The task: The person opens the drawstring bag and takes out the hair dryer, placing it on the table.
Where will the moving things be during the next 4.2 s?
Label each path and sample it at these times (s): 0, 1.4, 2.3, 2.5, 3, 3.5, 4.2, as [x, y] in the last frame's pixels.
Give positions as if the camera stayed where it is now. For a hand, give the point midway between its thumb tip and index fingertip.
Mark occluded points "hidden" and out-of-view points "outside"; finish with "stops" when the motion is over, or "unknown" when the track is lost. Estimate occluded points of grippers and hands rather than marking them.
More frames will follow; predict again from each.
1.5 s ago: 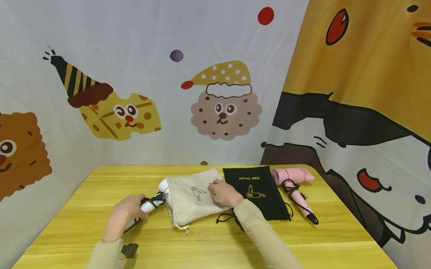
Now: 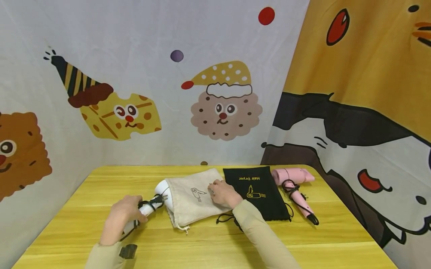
white hair dryer: [157, 201] [155, 203] [153, 201] [153, 202] [153, 201] [152, 200] [144, 202]
left hand: [144, 213] [140, 221] [139, 216] [137, 216] [138, 217] [137, 216] [129, 217]
right hand: [209, 193] [210, 193] [210, 193] [210, 193] [198, 199] [196, 204] [200, 208]

